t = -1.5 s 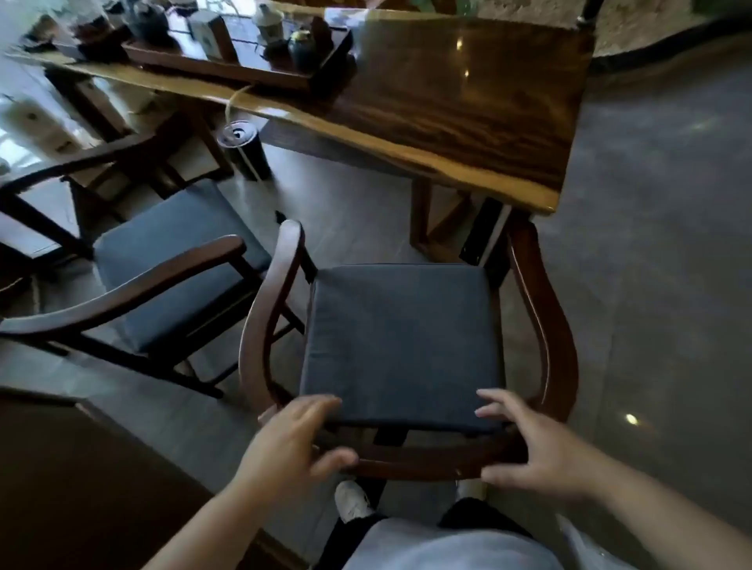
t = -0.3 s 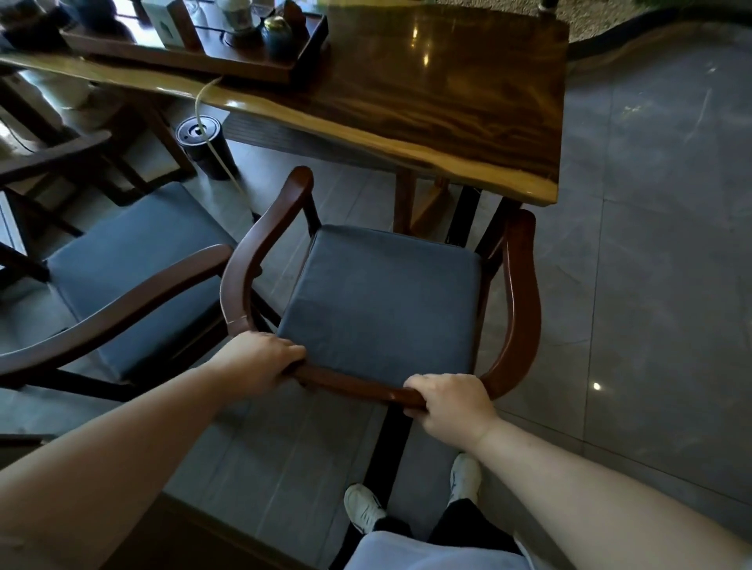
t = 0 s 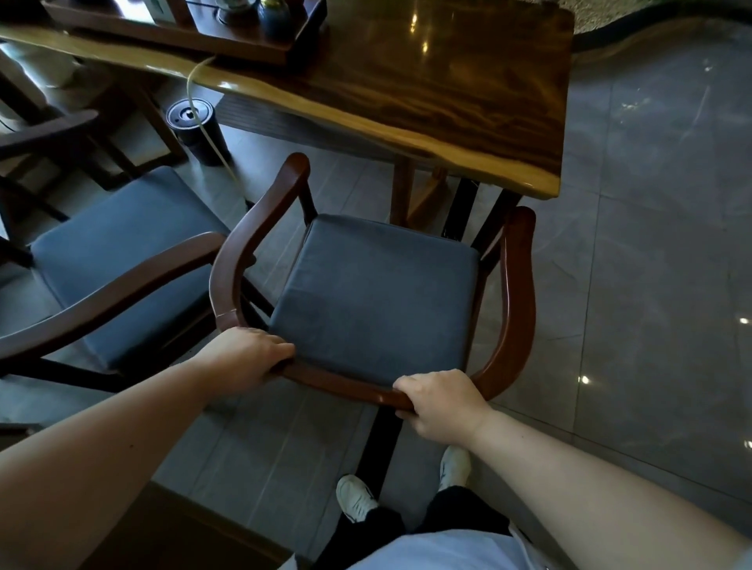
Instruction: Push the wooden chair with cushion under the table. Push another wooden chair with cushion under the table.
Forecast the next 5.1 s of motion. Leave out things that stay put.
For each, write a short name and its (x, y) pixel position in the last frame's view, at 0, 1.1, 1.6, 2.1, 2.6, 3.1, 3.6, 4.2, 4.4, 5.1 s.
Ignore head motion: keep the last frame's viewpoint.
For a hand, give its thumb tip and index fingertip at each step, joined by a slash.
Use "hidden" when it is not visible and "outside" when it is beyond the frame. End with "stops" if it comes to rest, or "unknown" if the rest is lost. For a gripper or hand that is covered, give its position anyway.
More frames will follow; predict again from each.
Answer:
wooden armchair with blue-gray cushion: (376, 300) (404, 288) (397, 288) (374, 283) (365, 267) (363, 271) (281, 243) stops
wooden armchair with blue-gray cushion: (129, 264) (129, 264) (129, 264) (129, 264) (129, 264) (129, 264) (129, 264) (129, 264) (129, 264) (143, 256)
left hand: (286, 371)/(289, 364) (367, 391)/(372, 384) (337, 382)/(341, 369) (295, 362)/(309, 357) (279, 316)/(289, 312) (286, 327)/(298, 324) (273, 312)/(275, 271) (78, 327)/(64, 288) (12, 323)/(0, 286) outside
right hand: (397, 409)/(398, 391) (530, 368)/(516, 352) (499, 386)/(472, 352) (424, 404)/(416, 379) (367, 358)/(371, 351) (382, 364)/(385, 358) (316, 317)/(322, 279) (187, 291)/(171, 253) (133, 292)/(117, 257) (87, 334)/(75, 309)

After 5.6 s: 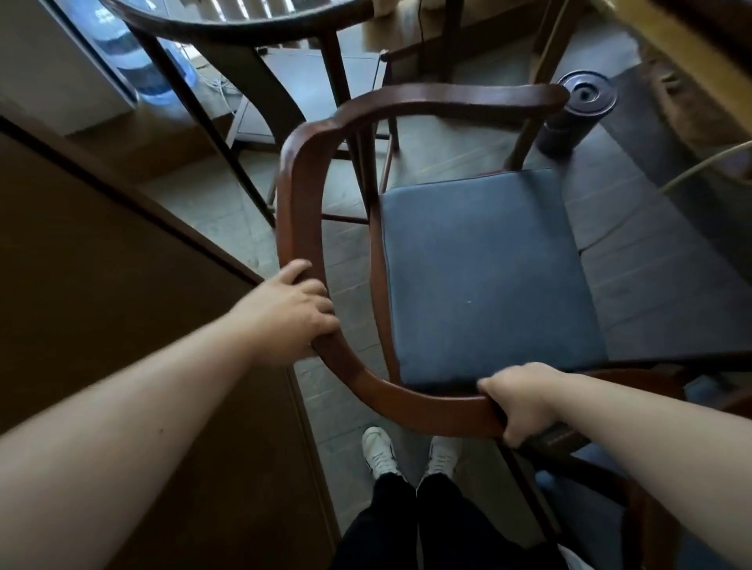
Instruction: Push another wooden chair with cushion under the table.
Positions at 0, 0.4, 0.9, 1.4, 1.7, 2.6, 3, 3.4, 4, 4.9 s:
wooden armchair with blue-gray cushion: (488, 280) (506, 289) (504, 288) (494, 280) (496, 281) (494, 253) (498, 251) (493, 243) (495, 245) (533, 238)
left hand: (326, 350)/(346, 329) (385, 385)/(392, 367) (407, 324)/(417, 296) (405, 360)/(373, 340) (405, 360)/(382, 339) (430, 329)/(399, 314) (394, 254)/(402, 246) (345, 243)/(347, 226) (348, 240)/(349, 225) (421, 252)/(431, 234)
right hand: (502, 444)/(487, 398) (534, 409)/(562, 423) (546, 406)/(561, 399) (555, 409)/(565, 424) (554, 408)/(578, 434) (584, 360)/(612, 392) (508, 347)/(549, 335) (408, 361)/(417, 328) (409, 360)/(420, 330) (492, 344)/(511, 326)

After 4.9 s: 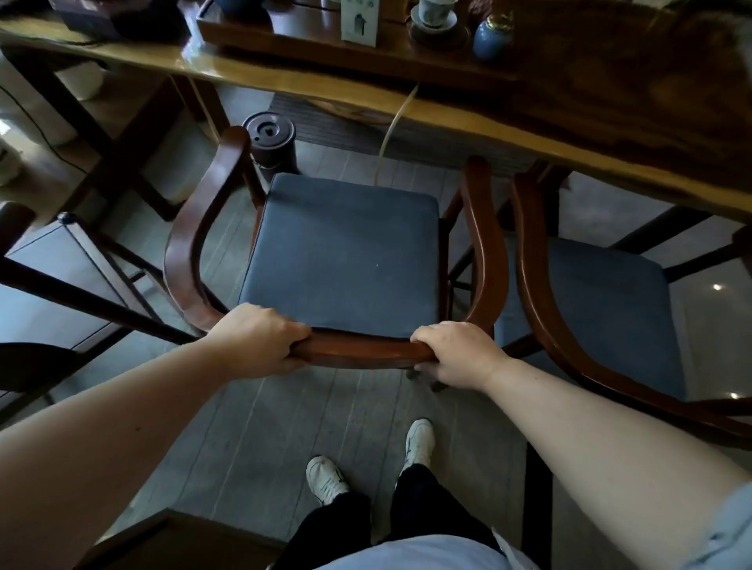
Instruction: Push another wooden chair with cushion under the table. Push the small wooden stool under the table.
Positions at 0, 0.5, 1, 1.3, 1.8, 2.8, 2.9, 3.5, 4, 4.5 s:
wooden armchair with blue-gray cushion: (347, 256) (352, 253) (343, 247) (328, 247) (351, 237) stops
small wooden chair with bare seat and curved backrest: (53, 294) (53, 294) (53, 294) (53, 294) (53, 294) (53, 294) (53, 294) outside stops
left hand: (306, 359)/(298, 338) (286, 363)/(280, 346) (283, 352)/(271, 339) (298, 355)/(288, 329) (159, 263)/(137, 229) outside outside outside outside outside
right hand: (413, 362)/(409, 338) (412, 371)/(405, 355) (405, 368)/(398, 351) (383, 370)/(390, 331) (220, 257)/(213, 204) outside outside outside outside outside

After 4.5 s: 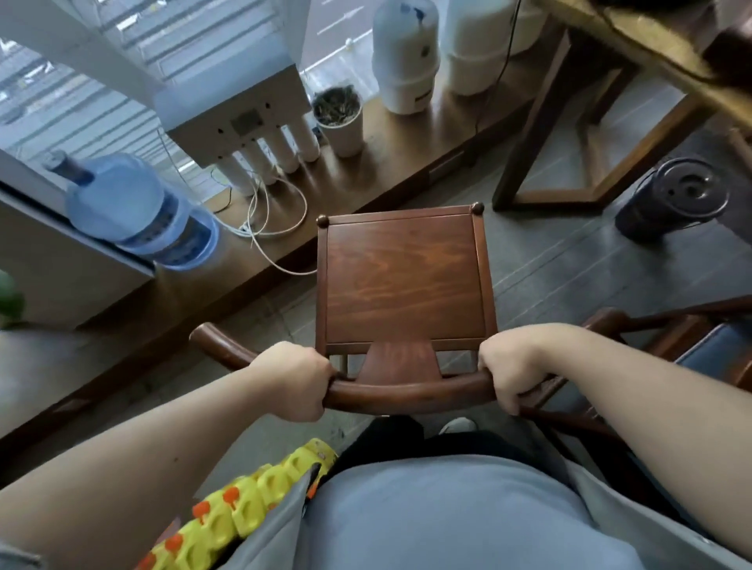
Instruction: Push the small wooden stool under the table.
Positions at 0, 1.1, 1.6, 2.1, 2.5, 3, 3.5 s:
small wooden chair with bare seat and curved backrest: (404, 282) (538, 249) (537, 220) (562, 223) (556, 224) (565, 236) (566, 241)
left hand: (314, 400)/(321, 396) (409, 265)/(412, 264) (413, 195)/(414, 197) (453, 221)/(451, 220) (436, 207)/(435, 212) (452, 232)/(455, 223) (461, 247)/(463, 232)
right hand: (514, 416)/(507, 399) (554, 374)/(560, 365) (505, 328)/(514, 321) (568, 347)/(583, 343) (545, 341)/(553, 336) (564, 357)/(574, 351) (580, 361)/(588, 352)

